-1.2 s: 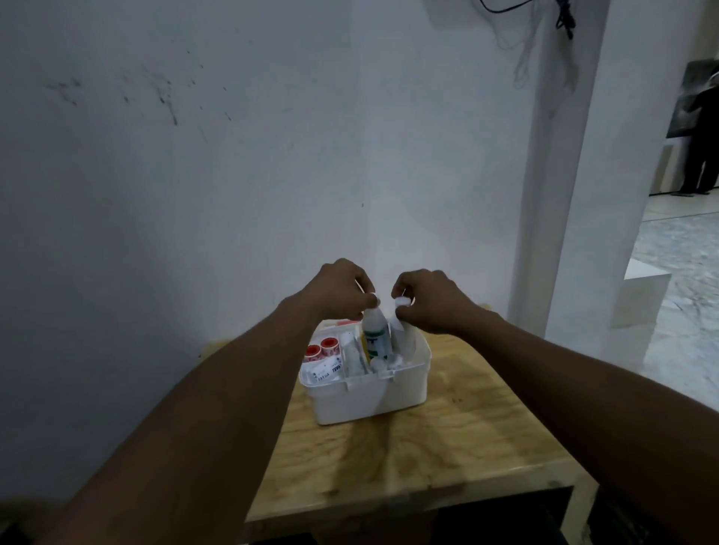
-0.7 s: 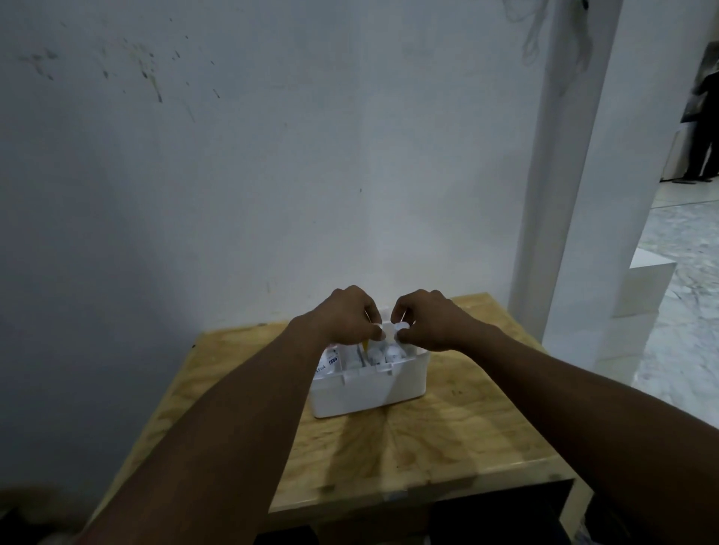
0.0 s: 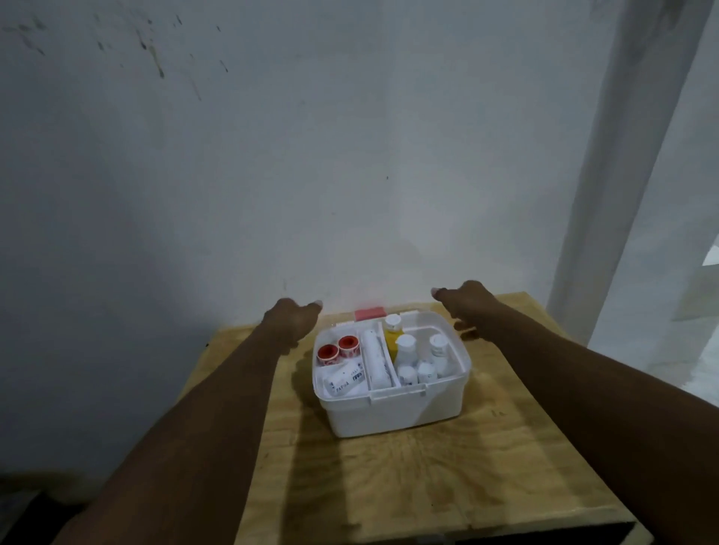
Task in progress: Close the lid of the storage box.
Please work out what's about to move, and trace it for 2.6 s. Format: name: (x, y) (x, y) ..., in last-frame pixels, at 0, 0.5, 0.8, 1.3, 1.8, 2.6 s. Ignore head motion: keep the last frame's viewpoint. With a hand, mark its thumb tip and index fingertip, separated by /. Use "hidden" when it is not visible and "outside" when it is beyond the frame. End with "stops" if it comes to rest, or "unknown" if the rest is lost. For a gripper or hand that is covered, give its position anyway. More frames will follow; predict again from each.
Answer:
clear box lid with red handle and latch: (373, 316) (366, 293) (367, 273) (388, 335) (388, 348) (388, 356)
left hand: (321, 301)/(304, 323) (324, 296)/(320, 321) (312, 295)/(315, 304) (297, 326)/(311, 337) (343, 317)/(318, 320) (348, 328)/(318, 313)
right hand: (433, 290)/(449, 307) (428, 298)/(426, 301) (435, 281)/(430, 279) (465, 313)/(457, 319) (414, 326)/(427, 310) (397, 393)/(419, 314)

